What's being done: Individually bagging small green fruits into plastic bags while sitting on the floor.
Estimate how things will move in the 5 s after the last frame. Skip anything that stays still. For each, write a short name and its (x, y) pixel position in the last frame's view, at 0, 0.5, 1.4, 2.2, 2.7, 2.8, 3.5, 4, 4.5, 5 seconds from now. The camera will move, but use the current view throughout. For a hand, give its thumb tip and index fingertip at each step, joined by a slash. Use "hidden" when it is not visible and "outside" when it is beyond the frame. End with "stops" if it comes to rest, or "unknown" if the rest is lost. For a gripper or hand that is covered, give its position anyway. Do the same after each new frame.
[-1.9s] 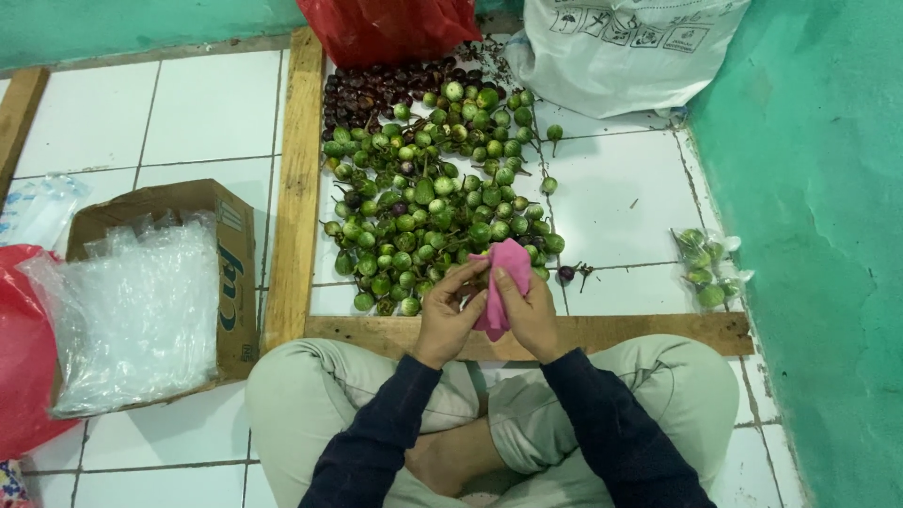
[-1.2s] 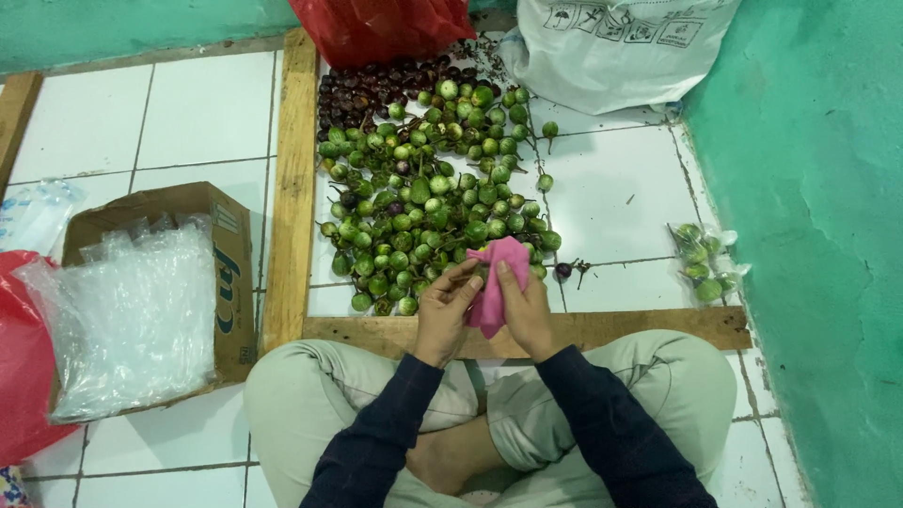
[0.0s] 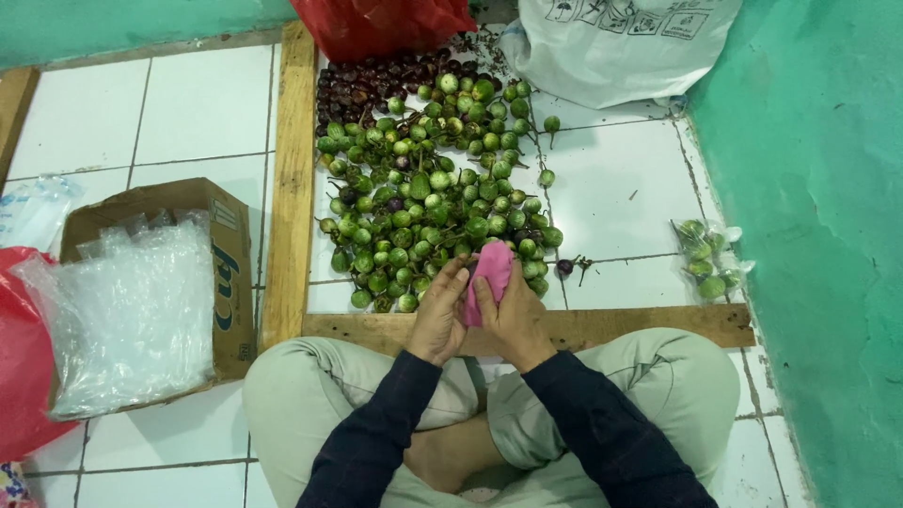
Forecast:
pink cloth: (491, 277) (494, 276) (504, 284) (504, 290) (511, 275) (508, 278) (505, 276) (495, 268) (505, 282) (506, 283)
left hand: (465, 272)/(467, 255) (476, 281)/(455, 246) (492, 294)/(486, 253) (486, 289)/(485, 256) (488, 282)/(484, 266) (482, 278)/(483, 267) (468, 271)/(481, 262) (472, 275)/(474, 253) (489, 287)/(484, 262) (490, 292)/(490, 266)
right hand: (475, 273)/(495, 266) (483, 273)/(495, 270) (501, 257)/(492, 271) (507, 271)/(492, 275) (507, 266)/(483, 256) (500, 274)/(489, 262) (504, 272)/(496, 264) (480, 283)/(502, 268) (508, 260)/(481, 267) (495, 270)/(489, 285)

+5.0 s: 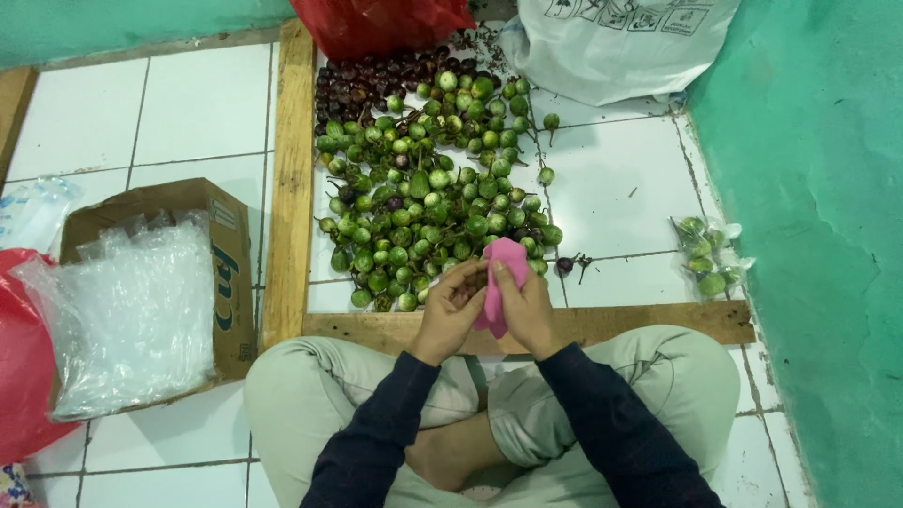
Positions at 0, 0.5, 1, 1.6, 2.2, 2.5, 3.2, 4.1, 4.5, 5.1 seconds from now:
pink cloth: (504, 279) (507, 283) (491, 270) (510, 257) (505, 275) (528, 257) (642, 225) (657, 233) (646, 236) (500, 265)
brownish-purple small eggplant: hidden hidden hidden (481, 272) (484, 289) (486, 297) hidden (467, 334) stops
left hand: (488, 289)/(488, 263) (494, 288)/(488, 260) (479, 279)/(474, 264) (486, 283)/(476, 258) (490, 287)/(487, 254) (484, 282)/(481, 281) (482, 319)/(463, 327) (564, 276)/(559, 266) (540, 258)/(538, 244) (485, 274)/(486, 261)
right hand: (493, 267)/(487, 282) (500, 262)/(500, 284) (471, 273)/(482, 272) (495, 240)/(483, 250) (490, 263)/(485, 279) (507, 239)/(498, 261) (655, 202)/(641, 206) (673, 198)/(642, 232) (653, 199)/(627, 232) (488, 260)/(502, 259)

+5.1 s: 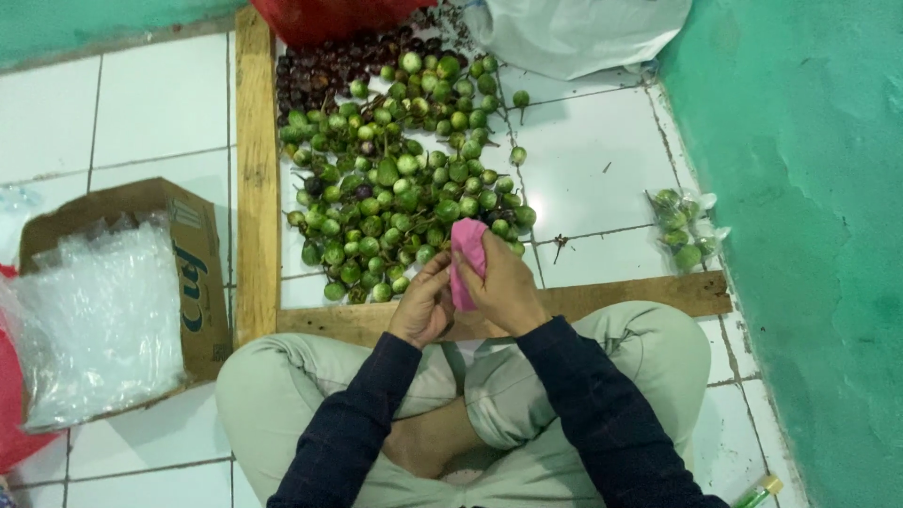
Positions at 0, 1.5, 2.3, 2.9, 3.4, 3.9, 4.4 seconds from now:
left hand: (456, 267)/(457, 253) (458, 271)/(453, 254) (430, 256)/(442, 245) (442, 260)/(444, 253) (446, 262)/(448, 250) stops
right hand: (454, 254)/(470, 251) (445, 252)/(446, 257) (445, 247)/(454, 254) (455, 244)/(458, 256) (464, 247)/(462, 268) (452, 252)/(458, 256) (454, 245)/(448, 252)

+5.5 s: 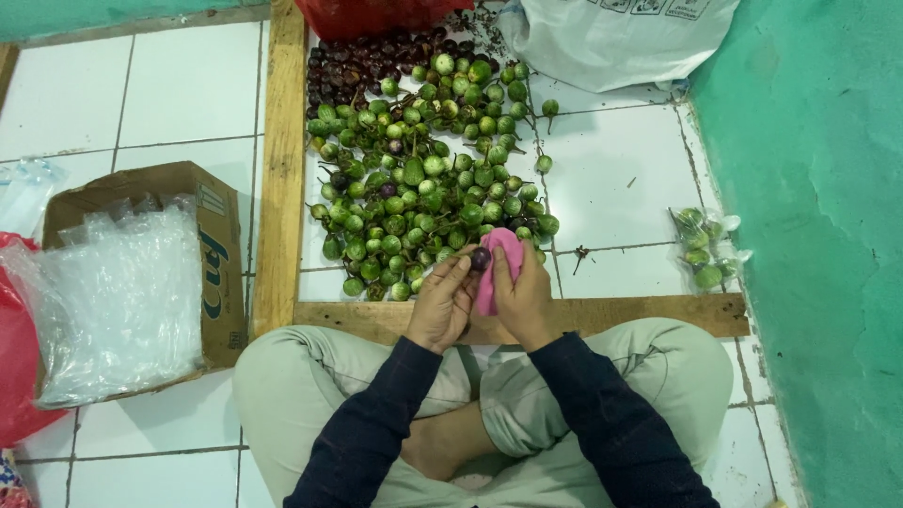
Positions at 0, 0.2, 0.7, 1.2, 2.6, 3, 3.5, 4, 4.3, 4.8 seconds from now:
pink cloth: (499, 265) (488, 272) (488, 258) (494, 264) (568, 236) (632, 231) (642, 227) (640, 228) (623, 229) (496, 274)
purple small eggplant: (480, 258) (473, 254) hidden hidden (469, 327) stops
dark purple small eggplant: (516, 222) (516, 222) (516, 222) (516, 222) hidden hidden hidden hidden (546, 213) hidden
left hand: (469, 259)/(472, 257) (464, 255)/(468, 256) (475, 262)/(476, 249) (481, 267)/(483, 257) (438, 319)/(434, 321) (453, 302)/(438, 295) (522, 228)/(526, 220) (540, 237)/(541, 238) (524, 206)/(528, 208) (474, 277)/(474, 275)
right hand: (496, 249)/(501, 261) (479, 261)/(494, 273) (484, 257)/(494, 261) (485, 254)/(500, 263) (613, 200)/(570, 210) (692, 207)/(660, 196) (696, 199)/(669, 189) (695, 197)/(662, 190) (667, 194)/(639, 195) (481, 248)/(490, 268)

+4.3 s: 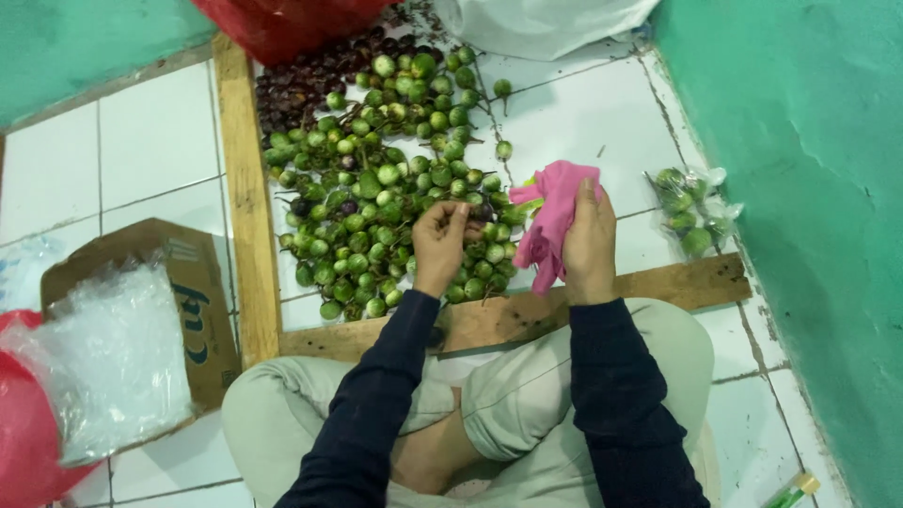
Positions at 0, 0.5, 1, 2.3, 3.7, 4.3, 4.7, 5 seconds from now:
pink cloth: (552, 219) (438, 284) (434, 290) (421, 292) (422, 297) (420, 284) (427, 276) (438, 294)
left hand: (463, 207)/(469, 207) (428, 286)/(428, 284) (425, 281)/(429, 282) (408, 273)/(411, 280) (409, 275)/(409, 278) (412, 275)/(414, 275) (430, 283)/(423, 267) (430, 289)/(421, 268)
right hand: (587, 176)/(565, 180) (414, 261)/(431, 279) (414, 269)/(424, 276) (412, 273)/(409, 271) (401, 309)/(418, 294) (404, 294)/(419, 286) (405, 277)/(411, 269) (418, 261)/(423, 266)

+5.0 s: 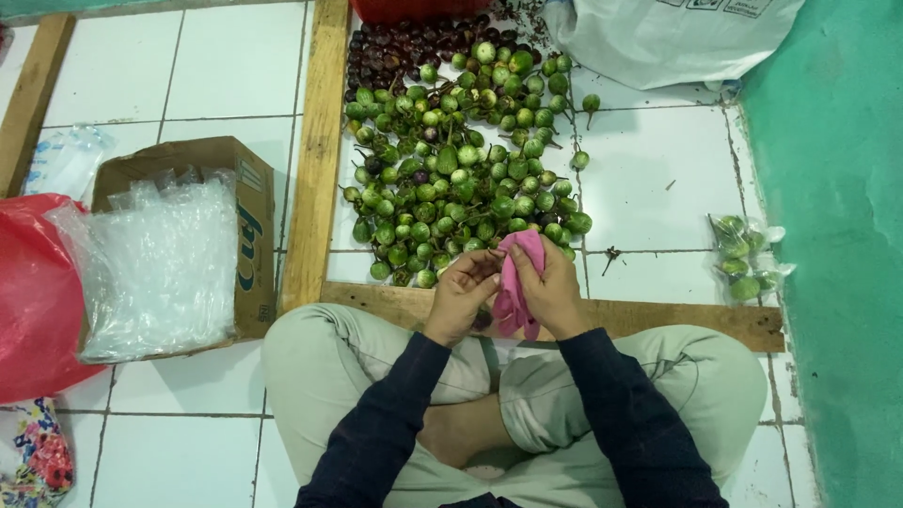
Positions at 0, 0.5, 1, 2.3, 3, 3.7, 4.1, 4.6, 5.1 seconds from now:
pink cloth: (516, 281) (519, 272) (517, 267) (496, 268) (507, 258) stops
dark purple small eggplant: hidden hidden hidden (481, 318) hidden hidden hidden (437, 318) (437, 318)
small clear plastic bag: hidden hidden hidden hidden hidden hidden (226, 237) (306, 232) (368, 248)
left hand: (503, 275)/(498, 253) (506, 269)/(501, 249) (505, 271)/(502, 253) (469, 320)/(457, 315) (457, 317)/(451, 311) (217, 295)/(205, 287) (227, 299)/(204, 272) (294, 285)/(284, 266) (374, 261)/(330, 210)
right hand: (511, 244)/(509, 251) (519, 244)/(503, 247) (503, 255)/(508, 256) (494, 285)/(511, 251) (481, 321)/(488, 313) (268, 299)/(274, 299) (230, 270)/(246, 248) (305, 232)/(313, 231) (393, 237)/(374, 231)

